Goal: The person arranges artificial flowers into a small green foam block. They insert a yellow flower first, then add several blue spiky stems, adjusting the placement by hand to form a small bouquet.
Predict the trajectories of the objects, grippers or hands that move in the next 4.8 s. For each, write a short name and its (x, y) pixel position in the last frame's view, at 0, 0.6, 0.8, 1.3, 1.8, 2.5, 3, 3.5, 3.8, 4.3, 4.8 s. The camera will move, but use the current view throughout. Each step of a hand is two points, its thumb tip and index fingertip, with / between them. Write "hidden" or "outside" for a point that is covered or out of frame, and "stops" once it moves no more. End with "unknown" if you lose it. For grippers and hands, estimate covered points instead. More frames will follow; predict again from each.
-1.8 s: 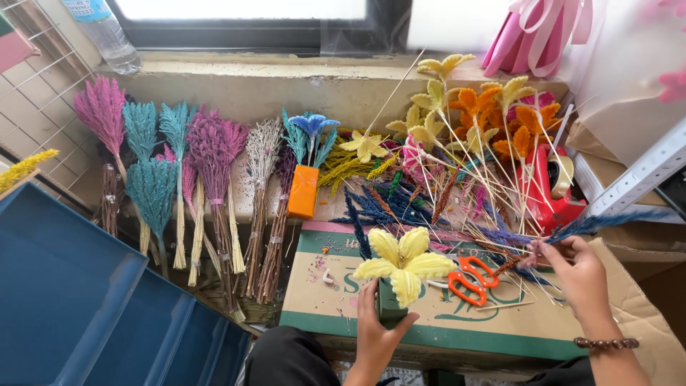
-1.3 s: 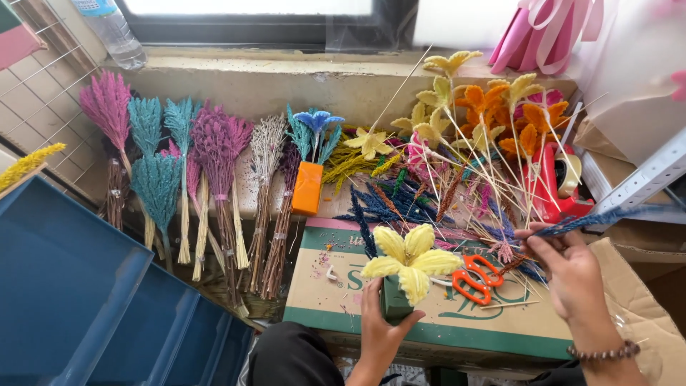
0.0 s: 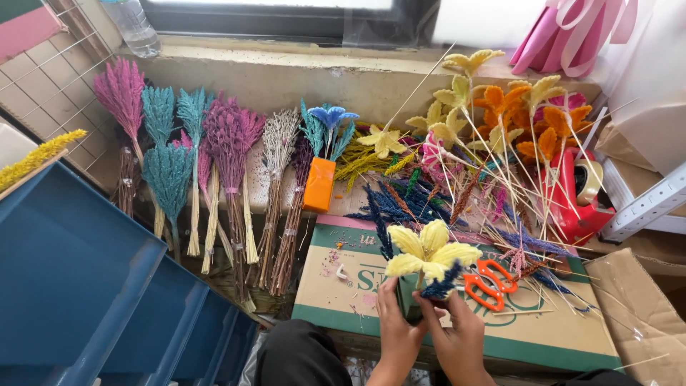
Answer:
green foam block with yellow flower: (412, 298) (411, 299) (412, 295) (415, 315) (373, 291) (367, 283) (372, 284) (390, 313) (394, 322) (399, 330) (400, 329)
blue spiky stem: (441, 284) (430, 282) (415, 292) (452, 209) (382, 191) (378, 186) (384, 182) (431, 211) (426, 204) (448, 204) (446, 204)
blue spiky stem: hidden hidden hidden hidden hidden hidden hidden (484, 196) (481, 192) (469, 212) (470, 198)
left hand: (434, 306)/(401, 276) (432, 307)/(399, 275) (430, 303)/(400, 268) (412, 303)/(415, 280) (372, 275)/(354, 263) (370, 274)/(347, 260) (368, 273)/(350, 259) (388, 304)/(377, 278) (381, 307)/(397, 277) (386, 305)/(407, 281) (384, 306)/(410, 283)
right hand: (421, 304)/(426, 296) (414, 304)/(420, 289) (407, 306)/(417, 290) (410, 339)/(419, 314) (453, 266)/(446, 260) (460, 215)/(448, 214) (467, 234)/(463, 237) (448, 275)/(444, 273) (436, 266)/(433, 267) (437, 279)/(437, 281) (435, 280)/(437, 278)

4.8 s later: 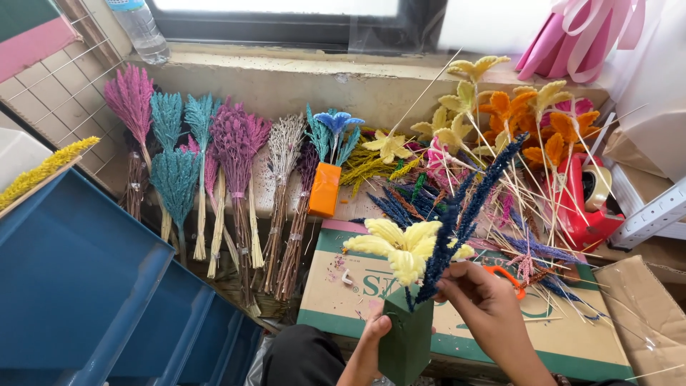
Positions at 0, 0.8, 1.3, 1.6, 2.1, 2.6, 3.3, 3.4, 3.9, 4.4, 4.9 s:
green foam block with yellow flower: (406, 336) (409, 338) (409, 345) (410, 343) (407, 338) (414, 320) (407, 318) (407, 319) (411, 317) stops
blue spiky stem: (477, 204) (450, 237) (454, 239) (455, 255) (435, 239) hidden hidden hidden hidden hidden hidden
blue spiky stem: hidden hidden (564, 290) (564, 290) (564, 290) (565, 291) (670, 231) (661, 230) (534, 259) (508, 242) (484, 240)
left hand: (390, 312)/(416, 289) (389, 308)/(418, 293) (383, 316)/(403, 294) (388, 317)/(411, 299) (392, 315)/(409, 300) (410, 313)/(394, 283) (413, 313)/(381, 282) (419, 316)/(384, 283) (431, 325)/(395, 287) (432, 324)/(400, 284) (431, 325)/(402, 286)
right hand: (442, 286)/(444, 284) (437, 293)/(441, 300) (428, 308)/(431, 311) (431, 309)/(434, 314) (466, 297)/(455, 285) (620, 319)/(610, 320) (613, 305)/(615, 298) (585, 310)/(583, 301) (447, 304)/(450, 304) (446, 299)/(452, 295) (436, 306)/(442, 308)

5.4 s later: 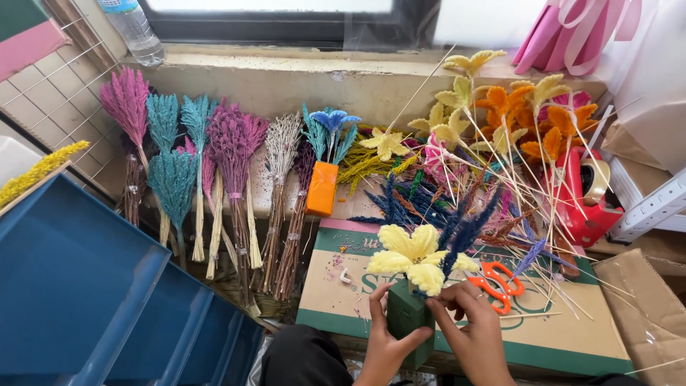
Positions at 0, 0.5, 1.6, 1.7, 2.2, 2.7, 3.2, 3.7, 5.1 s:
green foam block with yellow flower: (411, 320) (386, 303) (368, 297) (369, 298) (379, 298) (384, 294) (383, 290) (389, 303) (389, 302)
blue spiky stem: hidden hidden (524, 212) (548, 206) (501, 223) (481, 218) (463, 213) (436, 229) (428, 222)
left hand: (427, 323)/(397, 285) (399, 305)/(364, 275) (374, 287)/(337, 270) (385, 292)/(345, 274) (389, 292)/(365, 282) (404, 300)/(375, 284) (402, 296)/(372, 284) (409, 304)/(379, 291) (407, 305)/(380, 289)
right hand: (431, 301)/(434, 307) (446, 269)/(439, 263) (519, 253)/(516, 244) (524, 254)/(521, 245) (483, 265)/(481, 263) (448, 295)/(446, 292) (456, 286)/(455, 286) (400, 283)/(401, 280) (401, 280)/(402, 281)

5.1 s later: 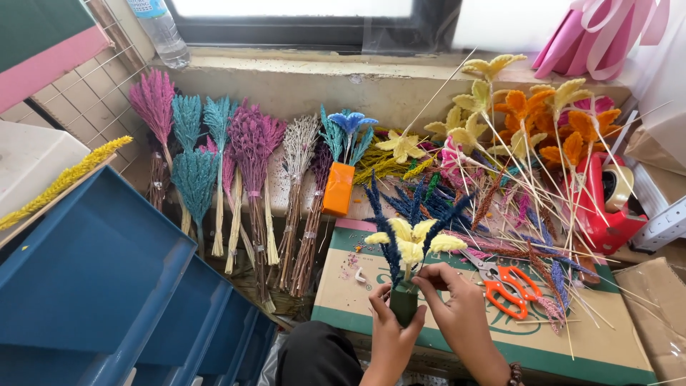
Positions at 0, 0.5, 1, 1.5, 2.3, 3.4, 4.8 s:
green foam block with yellow flower: (404, 302) (405, 303) (404, 304) (401, 307) (389, 298) (400, 303) (412, 304)
blue spiky stem: (445, 223) (459, 218) (443, 223) (435, 264) hidden (471, 226) (521, 238)
left hand: (422, 306)/(395, 290) (424, 305)/(396, 291) (421, 307)/(395, 291) (418, 308)/(392, 290) (400, 292)/(375, 277) (418, 307)/(387, 279) (429, 312)/(401, 280)
right hand: (417, 280)/(418, 281) (420, 278)/(421, 281) (412, 284)/(415, 286) (405, 291)/(407, 295) (413, 270)/(407, 261) (410, 305)/(409, 289) (465, 280)/(467, 287)

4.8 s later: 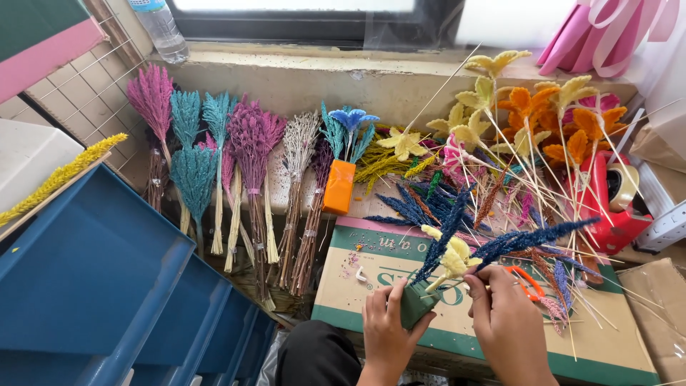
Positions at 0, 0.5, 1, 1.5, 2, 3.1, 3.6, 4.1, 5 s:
green foam block with yellow flower: (415, 305) (416, 305) (415, 304) (408, 308) (392, 301) stops
blue spiky stem: (527, 239) (500, 235) (471, 257) (461, 260) hidden hidden hidden hidden hidden
blue spiky stem: hidden hidden hidden hidden hidden (491, 195) (422, 214) (403, 214) (412, 228)
left hand: (433, 313)/(404, 280) (433, 314)/(404, 280) (432, 312)/(402, 281) (422, 313)/(400, 282) (408, 296)/(375, 275) (405, 293)/(375, 273) (414, 301)/(383, 277) stops
right hand: (470, 281)/(471, 288) (455, 284)/(456, 285) (433, 293)/(436, 294) (417, 297)/(419, 303) (452, 290)/(444, 288) (429, 287)/(425, 273) (400, 281)/(399, 279) (400, 283)/(397, 281) (400, 283)/(405, 285)

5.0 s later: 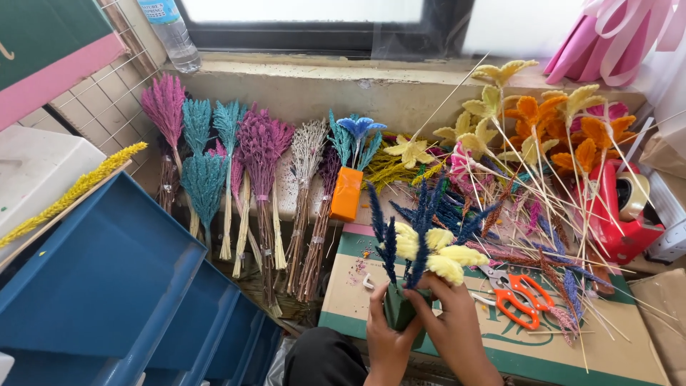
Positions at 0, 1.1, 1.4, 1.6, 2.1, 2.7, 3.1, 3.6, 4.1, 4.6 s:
green foam block with yellow flower: (403, 309) (384, 304) (388, 307) (391, 309) (394, 310) (396, 312) (397, 312) (398, 313) (387, 308) (389, 308)
blue spiky stem: (420, 236) (359, 245) (364, 245) (364, 244) (369, 245) (382, 250) (380, 254) (383, 255) (350, 251) (356, 245)
blue spiky stem: hidden hidden (478, 218) (388, 223) (491, 231) (455, 219) (433, 234) (451, 236) (395, 227) (408, 227)
blue spiky stem: hidden hidden hidden hidden hidden hidden hidden hidden (428, 224) (464, 206)
left hand: (421, 309)/(391, 285) (395, 295)/(361, 277) (400, 297)/(366, 278) (401, 298)/(370, 280) (404, 299)/(370, 279) (407, 304)/(375, 281) (406, 304)/(373, 281) (408, 305)/(376, 281) (392, 294)/(363, 279) (397, 296)/(366, 279)
right hand: (409, 291)/(413, 294) (458, 247)/(455, 242) (462, 266)/(450, 266) (442, 273)/(433, 266) (420, 278)/(419, 282) (419, 284)/(420, 286) (418, 283)/(419, 289) (420, 284)/(424, 292) (447, 252)/(450, 247) (456, 249)/(456, 247)

